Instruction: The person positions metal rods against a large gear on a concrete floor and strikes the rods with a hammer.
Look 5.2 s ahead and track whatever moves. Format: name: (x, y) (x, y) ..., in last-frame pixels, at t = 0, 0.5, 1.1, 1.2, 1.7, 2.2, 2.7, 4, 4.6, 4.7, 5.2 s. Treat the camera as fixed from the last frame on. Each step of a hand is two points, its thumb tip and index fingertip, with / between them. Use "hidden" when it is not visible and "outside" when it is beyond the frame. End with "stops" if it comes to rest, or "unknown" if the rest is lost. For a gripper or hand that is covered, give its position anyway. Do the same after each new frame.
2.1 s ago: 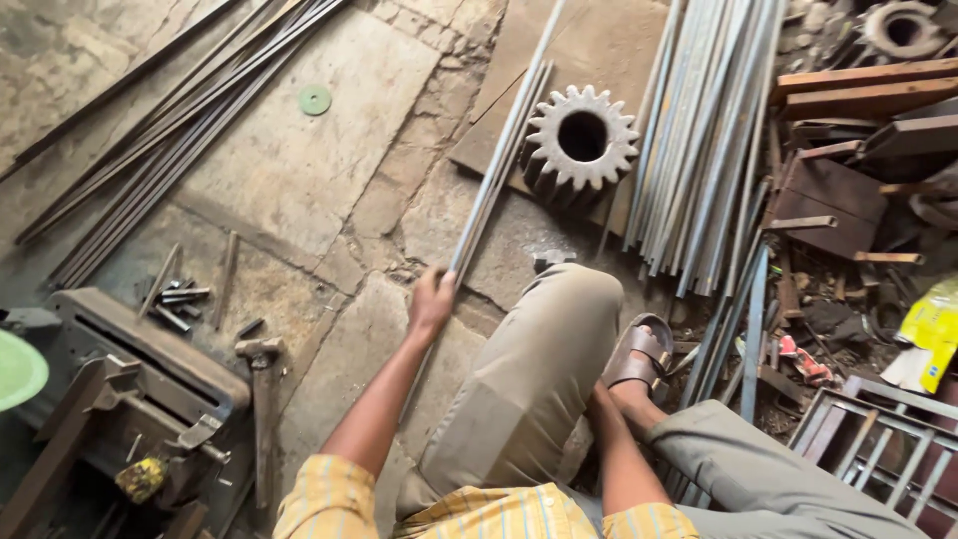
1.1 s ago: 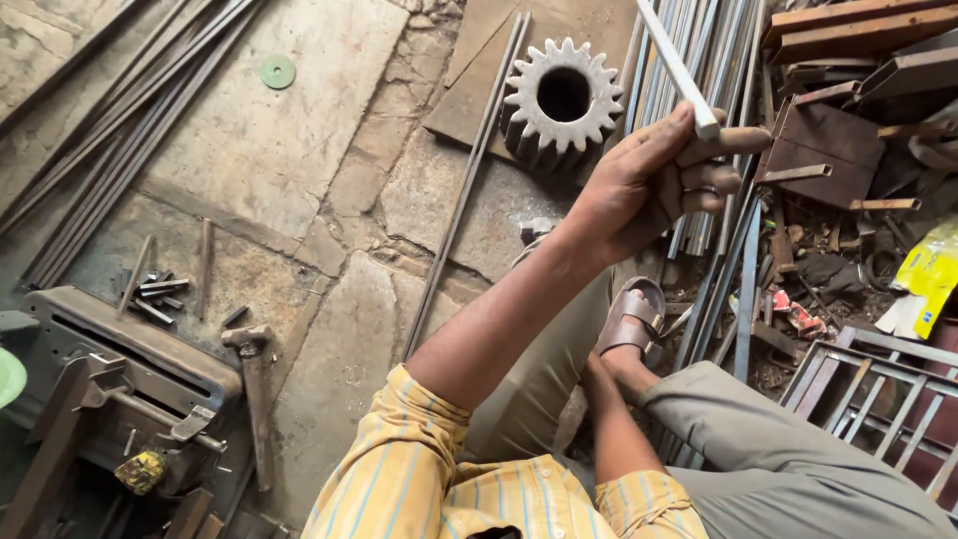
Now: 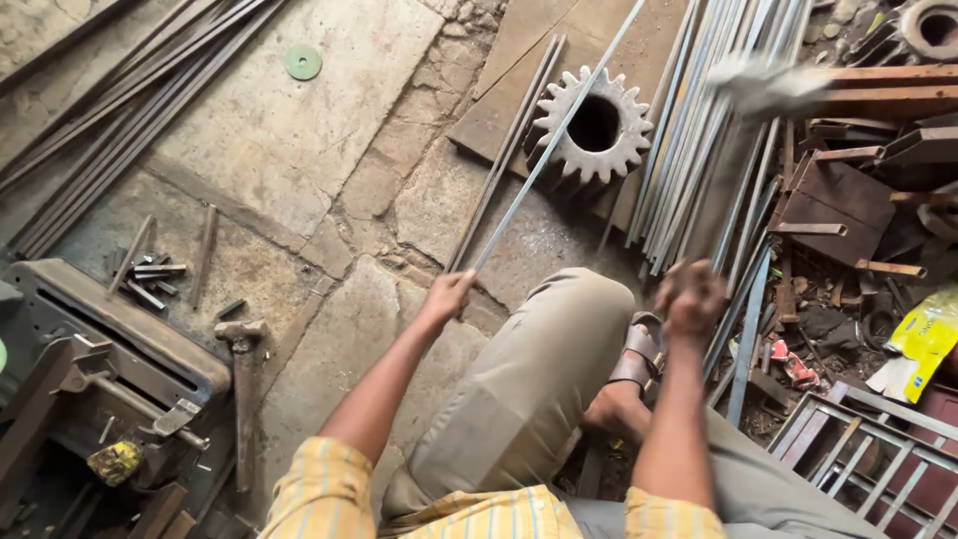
long silver metal rod: (554, 142) (540, 162) (526, 197) (522, 203) (593, 147) (724, 117) (695, 138) (593, 95) (573, 124) (565, 139) (704, 103)
hammer with gray metal handle: (726, 180) (616, 154) (624, 164) (649, 170) (619, 216) (616, 202) (623, 189) (717, 100) (624, 206) (624, 209) (623, 174)
left hand: (474, 272)/(480, 290) (437, 328)/(446, 343) (418, 366)/(425, 377) (418, 366)/(425, 378) (555, 243)/(570, 239) (740, 200)/(786, 223) (680, 216)/(708, 236) (548, 185)/(545, 197) (502, 257)/(494, 266) (496, 279)/(490, 292) (710, 157)/(738, 192)
right hand: (703, 259)/(680, 265) (633, 194)/(624, 208) (640, 213)/(633, 236) (645, 227)/(633, 255) (625, 259)/(614, 287) (639, 270)/(623, 274) (669, 274)/(646, 260) (670, 191)/(651, 208) (627, 256)/(623, 286) (626, 258)/(622, 290) (632, 272)/(637, 270)

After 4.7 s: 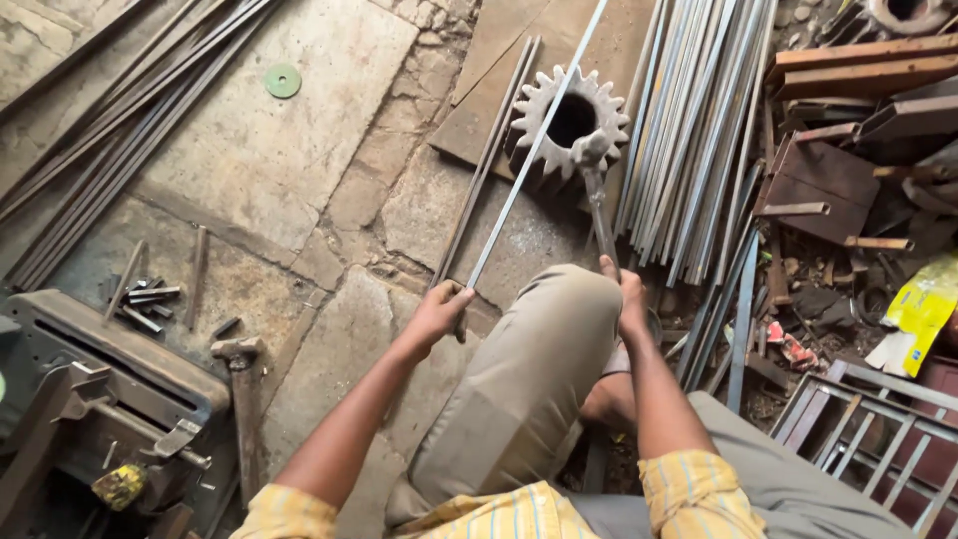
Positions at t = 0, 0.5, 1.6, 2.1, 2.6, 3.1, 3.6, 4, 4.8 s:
long silver metal rod: (536, 145) (650, 104) (544, 152) (536, 142) (530, 173) (641, 140) (662, 138) (640, 136) (534, 147)
hammer with gray metal handle: (599, 210) (600, 176) (613, 209) (654, 109) (604, 205) (596, 159) (598, 175) (603, 157) (606, 126)
left hand: (477, 286)/(474, 298) (659, 156)/(691, 187) (538, 196)/(543, 217) (476, 274)/(469, 273) (516, 255)/(511, 264) (627, 154)/(666, 131) (645, 119)/(671, 173) (618, 130)/(655, 171) (461, 288)/(466, 301)
right hand: (605, 258)/(605, 289) (615, 271)/(621, 269) (623, 259)/(613, 291) (631, 189)/(618, 203) (608, 250)/(604, 282) (612, 271)/(615, 285) (617, 277)/(619, 276) (609, 277)/(610, 284) (614, 193)/(610, 214)

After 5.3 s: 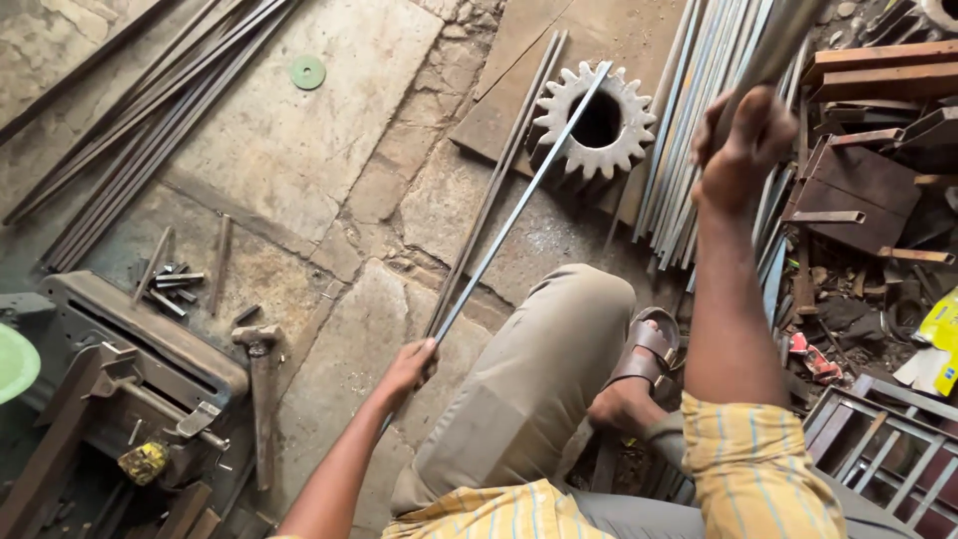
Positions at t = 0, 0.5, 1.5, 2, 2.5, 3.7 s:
long silver metal rod: (521, 204) (509, 224) outside (714, 174) (775, 181) (579, 157)
hammer with gray metal handle: (775, 52) (643, 132) (637, 205) (640, 145) (654, 210) (709, 150)
left hand: (433, 340)/(435, 360) (428, 354)/(430, 378) outside (694, 249)/(713, 196) (801, 279)/(852, 259) (507, 268)/(512, 281)
right hand: (759, 101)/(715, 122) (633, 182)/(635, 208) (629, 257)/(643, 270) (632, 262)/(648, 270) (748, 308)/(765, 292) (680, 238)/(664, 259)

